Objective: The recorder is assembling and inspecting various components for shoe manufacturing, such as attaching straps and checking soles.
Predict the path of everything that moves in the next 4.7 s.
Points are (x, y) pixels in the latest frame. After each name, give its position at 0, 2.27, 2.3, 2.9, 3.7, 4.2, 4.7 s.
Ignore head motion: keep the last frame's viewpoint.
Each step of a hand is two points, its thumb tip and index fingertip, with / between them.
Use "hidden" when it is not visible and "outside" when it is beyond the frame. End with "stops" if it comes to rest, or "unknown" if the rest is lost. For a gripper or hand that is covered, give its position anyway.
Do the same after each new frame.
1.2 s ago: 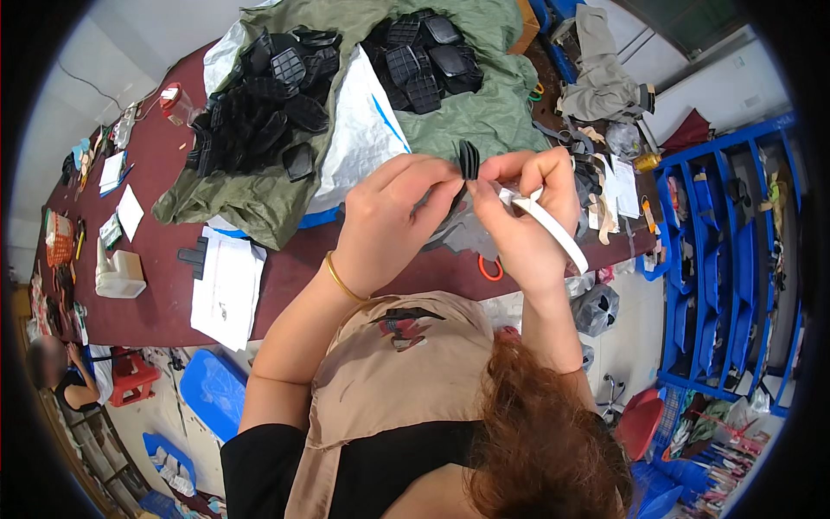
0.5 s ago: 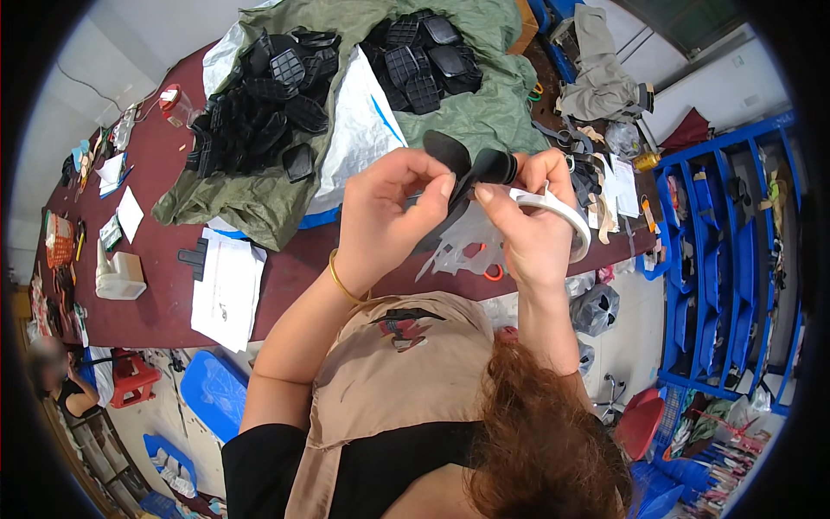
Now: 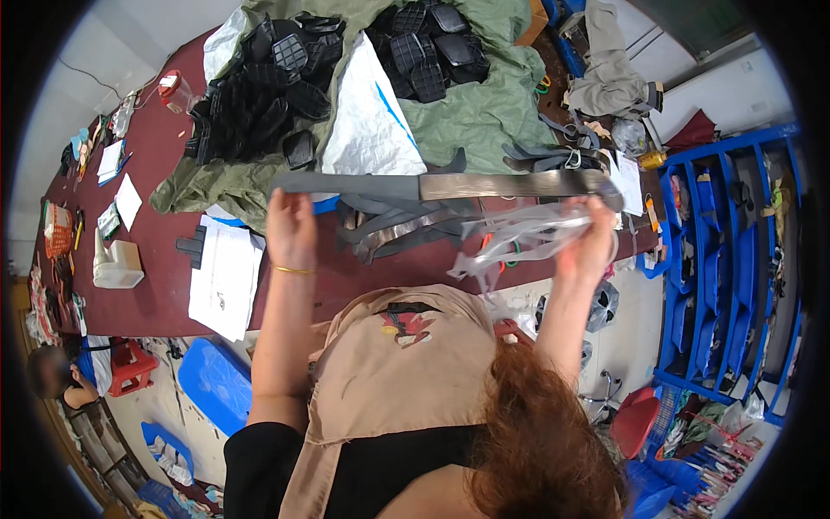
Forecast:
white tape roll: (610, 236) (506, 258) (506, 259) (503, 257) (515, 228) (514, 241) (529, 233)
clear plastic backing film: (519, 241) (451, 270) (451, 271) (449, 269) (454, 253) (455, 242) (460, 252)
small bunch of grey strips: (590, 186) (429, 201) (429, 201) (433, 199) (444, 186) (444, 188) (449, 194)
left hand: (273, 189)/(282, 182) (414, 214)/(416, 203) (414, 214)/(417, 204) (416, 211)/(420, 203) (426, 195)/(425, 190) (425, 196)/(427, 187) (435, 199)/(435, 188)
right hand: (593, 201)/(594, 199) (446, 207)/(472, 205) (448, 207)/(470, 206) (445, 208)/(470, 205) (450, 193)/(487, 187) (453, 193)/(485, 190) (458, 195)/(503, 192)

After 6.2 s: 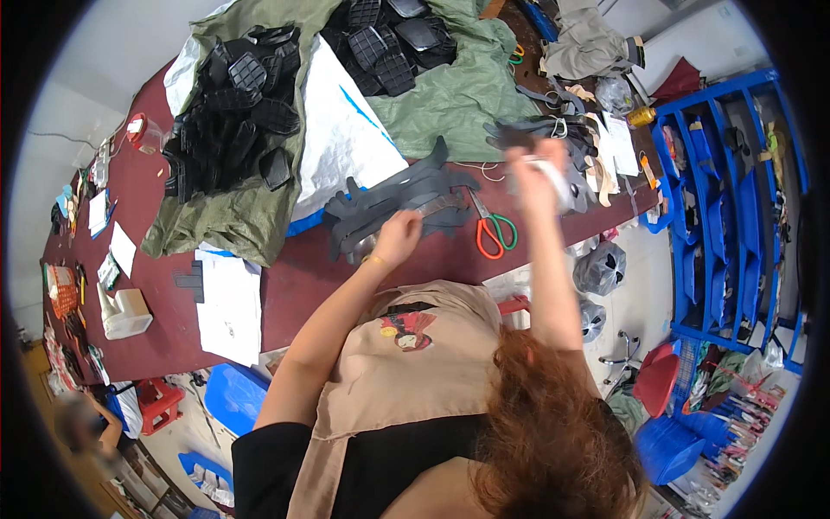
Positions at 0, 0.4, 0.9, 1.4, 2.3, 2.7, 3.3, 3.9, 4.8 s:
white tape roll: (551, 184) (454, 231) (503, 251) (537, 260) (615, 190) (574, 190) (599, 208) (575, 168) (580, 93)
clear plastic backing film: (573, 188) (475, 217) (496, 238) (520, 251) (607, 199) (533, 221) (343, 367) hidden hidden
loose pile of grey strips: (389, 205) (389, 205) (409, 205) (411, 207) (481, 147) stops
red and green scissors: (490, 227) (490, 227) (482, 227) (514, 234) (526, 228) stops
green sack of heel blocks: (418, 58) (418, 58) (418, 58) (418, 58) (418, 58) (418, 58) (418, 58) (418, 58) (403, 43)
left hand: (421, 225)/(418, 216) (375, 246)/(371, 234) (427, 216)/(414, 164) (421, 231)/(418, 173) (580, 157)/(556, 127) (514, 218)/(510, 218) (360, 366)/(324, 371) (468, 204)/(462, 190) (471, 103)/(461, 83)
right hand: (513, 150)/(534, 155) (407, 221)/(418, 212) (482, 239)/(490, 231) (518, 247)/(526, 239) (599, 184)/(591, 176) (541, 198)/(545, 199) (576, 206)/(571, 214) (549, 168)/(550, 176) (559, 103)/(570, 98)

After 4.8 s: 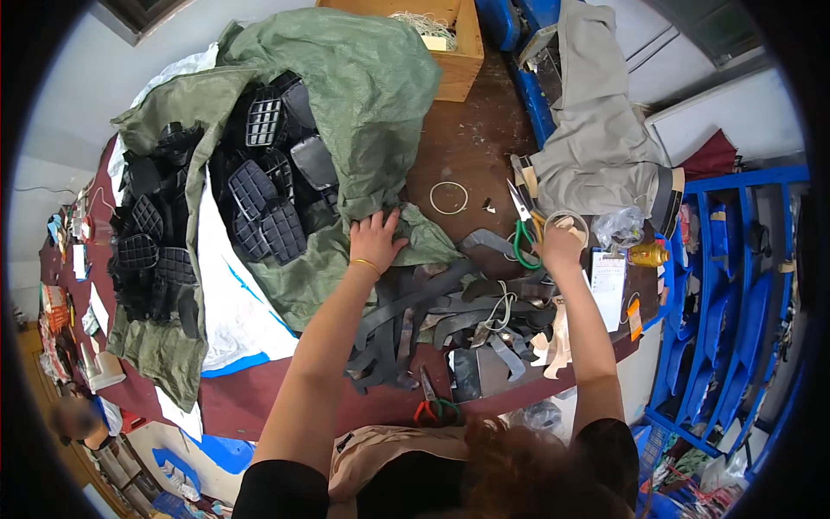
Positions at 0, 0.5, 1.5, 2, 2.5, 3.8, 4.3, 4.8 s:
white tape roll: (565, 230) (479, 65) (497, 334) (539, 358) (529, 367) stops
wooden box: (438, 42) (427, 35) (449, 269) stops
olive and white sack of heel blocks: (162, 234) (162, 234) (162, 234) (162, 234) (158, 235) (203, 306) (208, 336) (201, 348)
left hand: (404, 240)/(396, 209) (408, 245)/(396, 201) (384, 395)/(381, 381) (280, 383)/(266, 366) (189, 328)/(184, 315) (297, 358)/(279, 343) (313, 353)/(289, 334) (258, 396)/(245, 380)
right hand: (533, 239)/(551, 232) (456, 76)/(459, 67) (456, 319)/(457, 288) (521, 350)/(528, 353) (420, 477)/(422, 473) (395, 407)/(397, 404) (427, 395)/(427, 393) (498, 410)/(500, 407)

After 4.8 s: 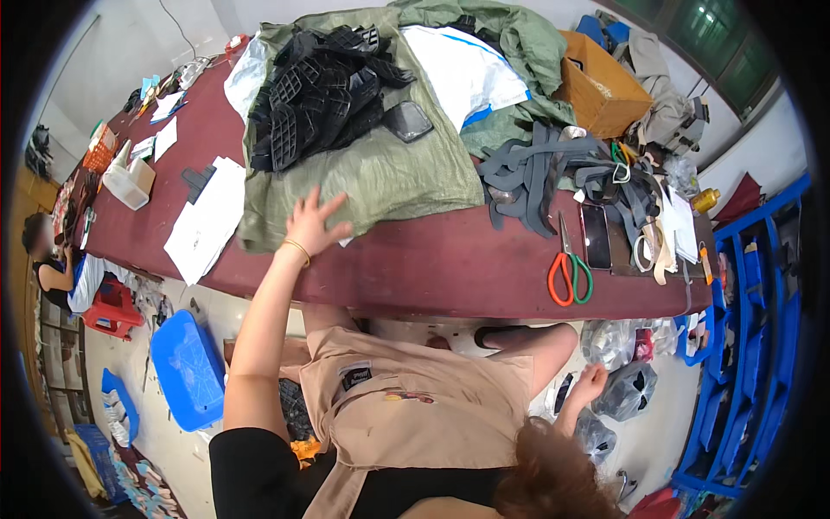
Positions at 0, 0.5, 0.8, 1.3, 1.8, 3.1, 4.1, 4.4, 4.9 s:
grey and glossy brown strip: hidden hidden hidden hidden (534, 158) (446, 273) (502, 229) (452, 219) (500, 214)
black ribbed heel block: hidden hidden hidden hidden hidden hidden (403, 174) (380, 171) (400, 206)
left hand: (344, 226)/(342, 198) (354, 199)/(358, 182) (366, 189)/(361, 177) (450, 163)/(440, 151) (429, 188)/(422, 166) (440, 274)/(454, 254) (404, 229)/(426, 200) (392, 201)/(392, 166) (400, 232)/(411, 216)
right hand: (593, 365)/(593, 364) (400, 209)/(401, 185) (405, 166)/(407, 153) (456, 140)/(458, 131) (525, 155)/(529, 143) (440, 292)/(424, 283) (484, 226)/(474, 216) (441, 226)/(449, 220) (486, 212)/(461, 220)

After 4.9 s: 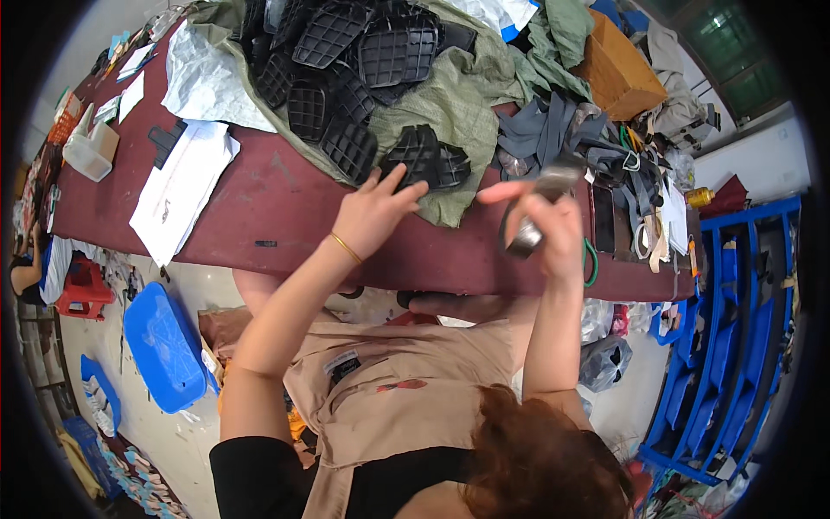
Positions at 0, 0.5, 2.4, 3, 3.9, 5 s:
grey and glossy brown strip: (545, 201) (433, 217) (433, 295) (436, 294) (454, 319) (466, 302)
black ribbed heel block: (399, 171) (395, 179) (445, 240) (443, 246) (445, 291) (493, 237)
left hand: (406, 201)/(420, 184) (400, 208)/(397, 182) (425, 246)/(429, 233) (426, 258)/(424, 240) (428, 302)/(438, 259) (436, 262)/(414, 187)
right hand: (531, 197)/(497, 201) (428, 214)/(428, 192) (457, 296)/(480, 283) (469, 291)/(492, 281) (489, 289)/(493, 280) (494, 261)/(534, 205)

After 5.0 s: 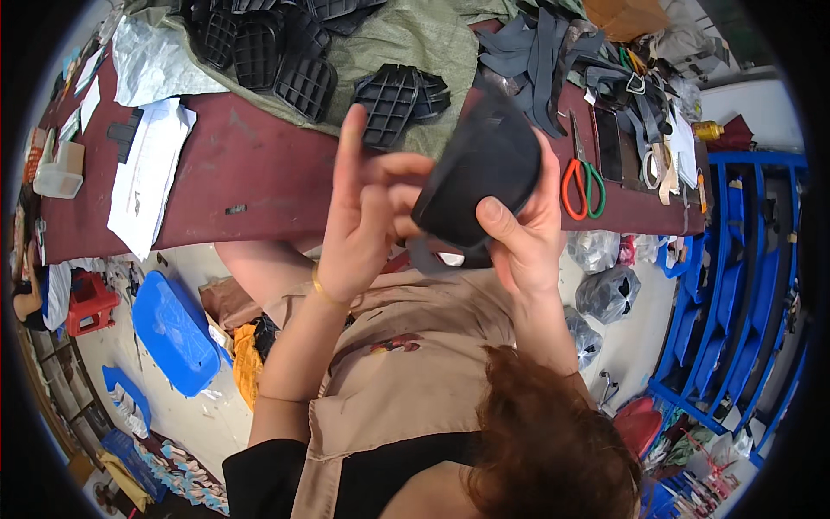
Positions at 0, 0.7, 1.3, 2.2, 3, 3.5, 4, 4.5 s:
grey and glossy brown strip: (454, 249) (414, 206) (413, 230) (430, 223) (404, 291) (488, 239) (409, 248) (366, 224)
black ribbed heel block: (480, 169) (456, 199) (450, 229) (429, 217) (410, 278) (479, 196) (431, 245) (401, 223)
left hand: (413, 205)/(378, 119) (403, 173)/(401, 151) (415, 186)/(418, 160) (386, 165)/(406, 185) (403, 149)/(463, 159) (470, 245)/(443, 169) (377, 172)/(455, 204) (295, 195)/(413, 137)
right hand: (483, 199)/(529, 127) (473, 215)/(472, 156) (462, 244)/(460, 173) (448, 172)/(458, 155) (525, 230)/(504, 185) (545, 176)/(506, 160) (443, 285)/(461, 285) (451, 222)/(418, 240)

